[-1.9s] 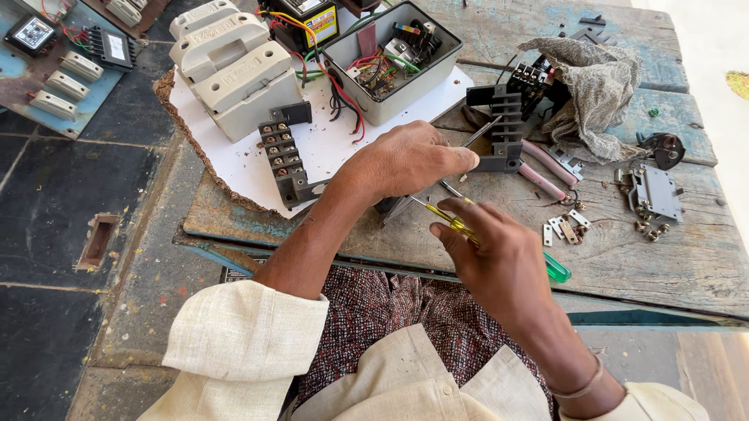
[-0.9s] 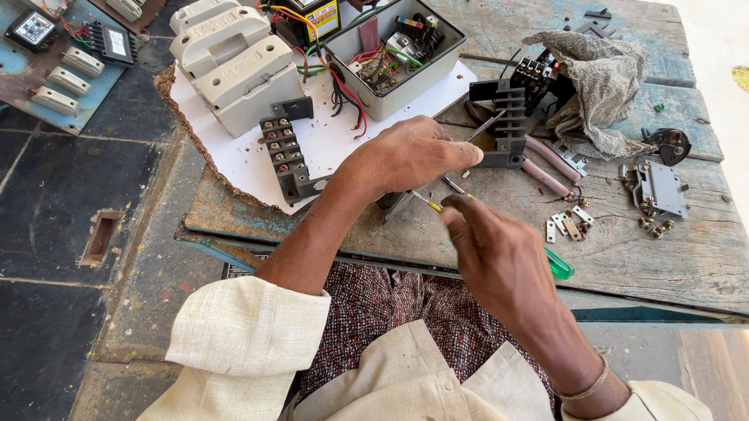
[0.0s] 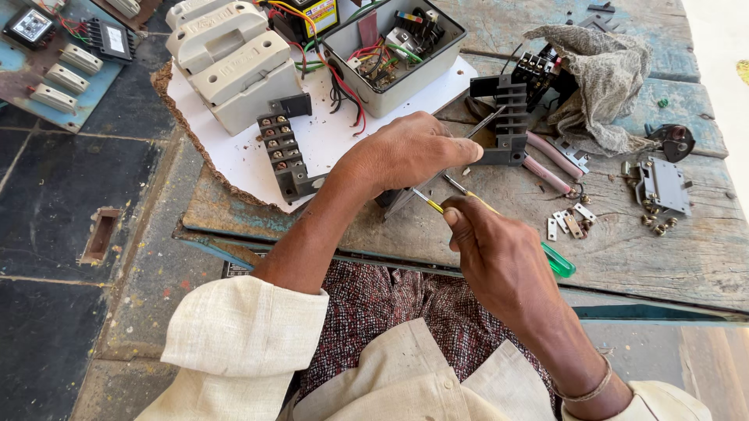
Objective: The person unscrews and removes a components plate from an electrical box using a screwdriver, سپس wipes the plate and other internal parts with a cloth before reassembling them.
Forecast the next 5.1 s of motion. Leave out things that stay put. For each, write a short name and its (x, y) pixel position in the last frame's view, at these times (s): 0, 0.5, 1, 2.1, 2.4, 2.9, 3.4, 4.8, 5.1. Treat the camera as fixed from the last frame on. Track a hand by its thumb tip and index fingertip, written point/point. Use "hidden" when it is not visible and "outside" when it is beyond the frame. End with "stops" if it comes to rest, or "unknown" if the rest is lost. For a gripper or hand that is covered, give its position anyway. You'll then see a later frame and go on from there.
yellow-handled screwdriver: (440, 209) (460, 215) (462, 200) (446, 191) (444, 181) (465, 202) (552, 193) (641, 220) (641, 220)
black metal plate: (404, 193) (423, 181) (437, 162) (434, 156) (438, 153) (435, 155) (436, 158) (447, 155) (454, 161)
left hand: (476, 152)/(435, 178) (470, 151)/(441, 169) (464, 139)/(454, 157) (463, 128)/(454, 149) (460, 127)/(450, 152) (463, 127)/(455, 148) (465, 132)/(453, 150) (459, 100)/(455, 146) (457, 102)/(446, 147)
right hand: (444, 218)/(445, 210) (445, 222)/(457, 207) (440, 210)/(449, 198) (418, 197)/(420, 205) (407, 175)/(404, 200) (444, 209)/(447, 209) (535, 204)/(533, 202) (392, 208)/(508, 90) (400, 204)/(511, 93)

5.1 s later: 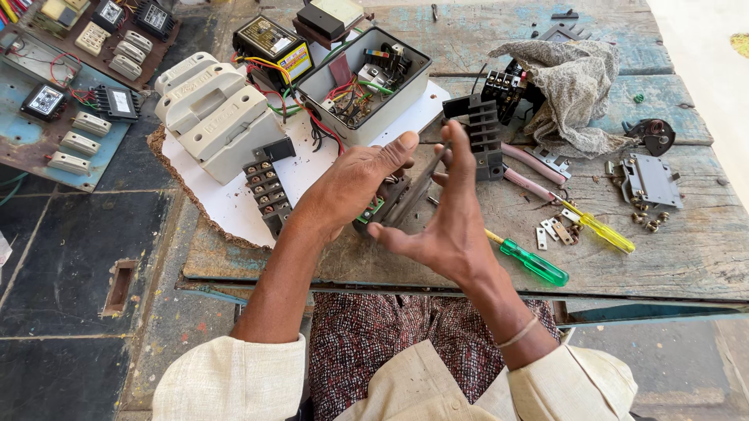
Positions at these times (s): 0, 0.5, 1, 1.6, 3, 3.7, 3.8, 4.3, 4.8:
black metal plate: (417, 189) (480, 194) (501, 202) (598, 209) (462, 166) (450, 167) (452, 162) (452, 158) (459, 157)
small transformer with circuit board: (379, 201) (368, 213) hidden hidden (365, 221) stops
grey cloth rag: (572, 91) (572, 91) (572, 91) (572, 91) (572, 91) (572, 91) (572, 91) (580, 86) (530, 141)
left hand: (409, 137)/(414, 174) (393, 187)/(404, 172) (373, 184)/(380, 175) (394, 206)/(386, 183) (377, 187)/(484, 151) (376, 199)/(453, 165) (386, 192)/(461, 152) (373, 173)/(485, 138) (392, 179)/(475, 144)
right hand: (373, 236)/(459, 121) (529, 180)/(494, 107) (598, 172)/(491, 123) (723, 202)/(580, 134) (583, 152)/(561, 119) (494, 217)/(524, 167) (496, 214)/(525, 165) (571, 121)/(593, 77) (558, 163)/(564, 122)

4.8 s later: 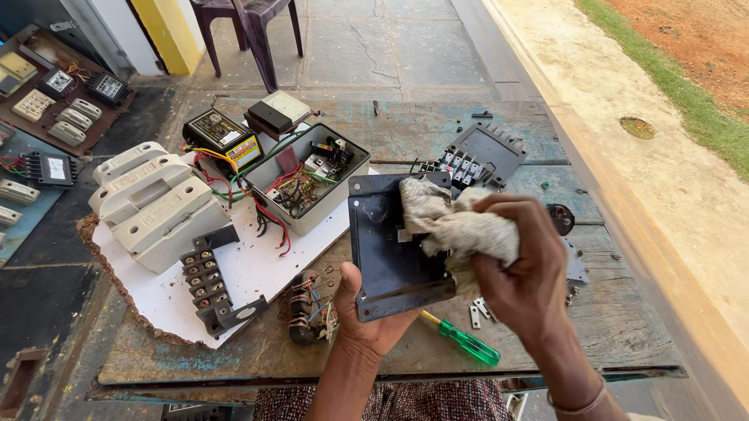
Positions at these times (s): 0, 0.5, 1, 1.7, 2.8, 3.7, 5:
black metal plate: (401, 243) (405, 253) (417, 272) (407, 358) outside (659, 381) (692, 344)
grey cloth rag: (459, 228) (438, 217) (434, 227) (426, 315) (632, 404) outside outside
left hand: (342, 271)/(413, 227) (347, 285)/(413, 245) (364, 282)/(427, 248) (358, 324)/(437, 273) outside/(566, 369) (567, 365)/(674, 360) (612, 324)/(689, 338)
right hand: (483, 247)/(483, 214) (442, 240)/(437, 208) (431, 246)/(435, 211) (368, 326)/(373, 274) (558, 356)/(559, 307) outside (687, 410)/(693, 398)

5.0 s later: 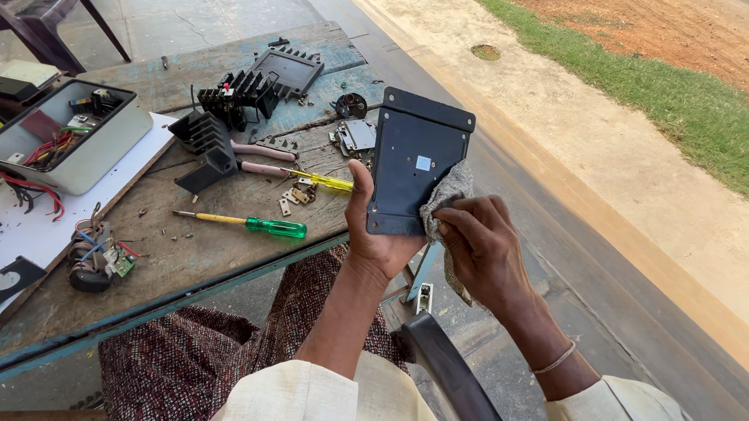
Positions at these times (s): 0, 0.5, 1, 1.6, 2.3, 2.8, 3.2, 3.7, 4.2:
black metal plate: (419, 164) (419, 169) (422, 170) (405, 163) (400, 178) (378, 192) (376, 185) (375, 183) (371, 178)
grey cloth rag: (451, 208) (431, 200) (411, 210) (439, 206) (420, 210) (456, 269) (425, 273) (416, 282) (427, 249)
left hand: (349, 172)/(422, 162) (349, 169)/(422, 170) (370, 173)/(416, 191) (350, 168)/(400, 159) (341, 183)/(388, 182) (325, 191)/(387, 166) (325, 197)/(389, 158) (320, 193)/(393, 151) (318, 190)/(390, 152)
right hand: (437, 223)/(436, 210) (399, 236)/(396, 218) (372, 244)/(368, 226) (414, 221)/(417, 209) (380, 244)/(380, 228) (454, 220)/(458, 212) (428, 219)/(429, 209) (437, 211)/(448, 210) (422, 222)/(422, 212)

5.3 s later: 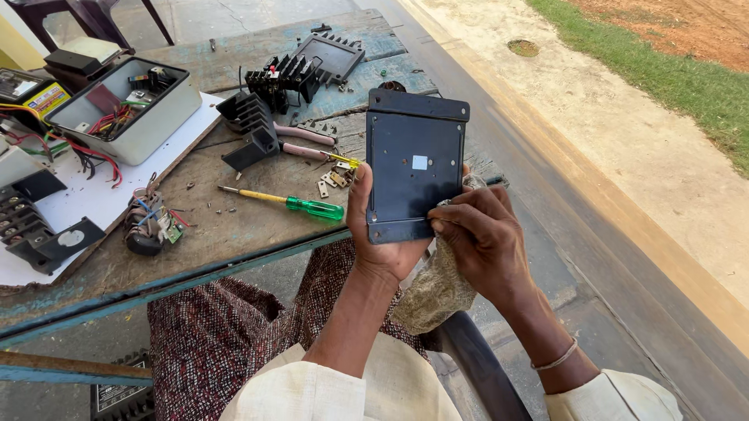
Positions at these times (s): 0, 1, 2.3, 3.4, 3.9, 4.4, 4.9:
black metal plate: (415, 165) (456, 158) (412, 184) (387, 208) (389, 182) (379, 177) (366, 181)
grey cloth rag: (438, 278) (421, 241) (447, 207) (418, 208) (424, 214) (409, 219) (401, 225)
left hand: (357, 173)/(425, 155) (386, 184)/(433, 173) (379, 186)/(418, 173) (381, 196)/(410, 190) (345, 188)/(386, 167) (325, 181)/(367, 156) (310, 192)/(354, 164)
right hand: (423, 222)/(423, 209) (404, 140)/(419, 139) (448, 139)/(459, 128) (413, 103)/(427, 96) (434, 133)/(448, 125) (421, 187)/(431, 174) (403, 175)/(416, 162)

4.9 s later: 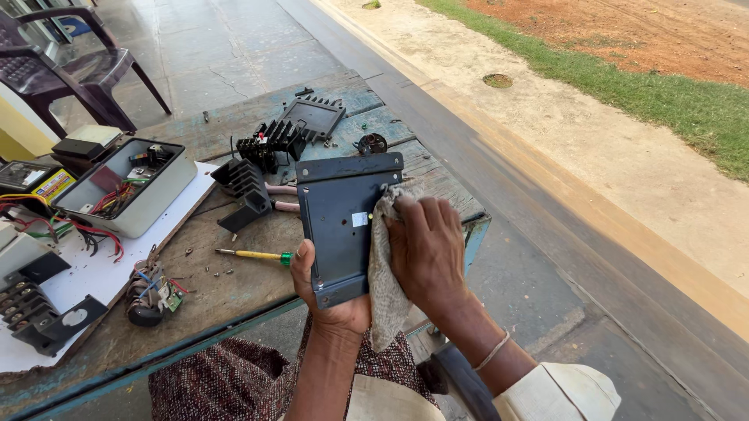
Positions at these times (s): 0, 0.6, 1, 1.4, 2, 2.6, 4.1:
black metal plate: (353, 225) (371, 215) (383, 214) (386, 217) (390, 216) (385, 222) (372, 188)
grey cloth rag: (390, 263) (392, 271) (409, 240) (396, 280) (403, 285) (442, 312) (425, 239)
left hand: (301, 240)/(342, 209) (318, 228)/(368, 206) (332, 232)/(387, 209) (321, 227)/(389, 222) (333, 222)/(389, 218) (333, 217)/(390, 199) (375, 215)/(362, 207)
right hand: (387, 216)/(398, 204) (387, 230)/(390, 214) (397, 185)/(404, 174) (380, 269)/(374, 248) (396, 273)/(375, 257) (458, 270)/(448, 254) (435, 204)/(444, 178)

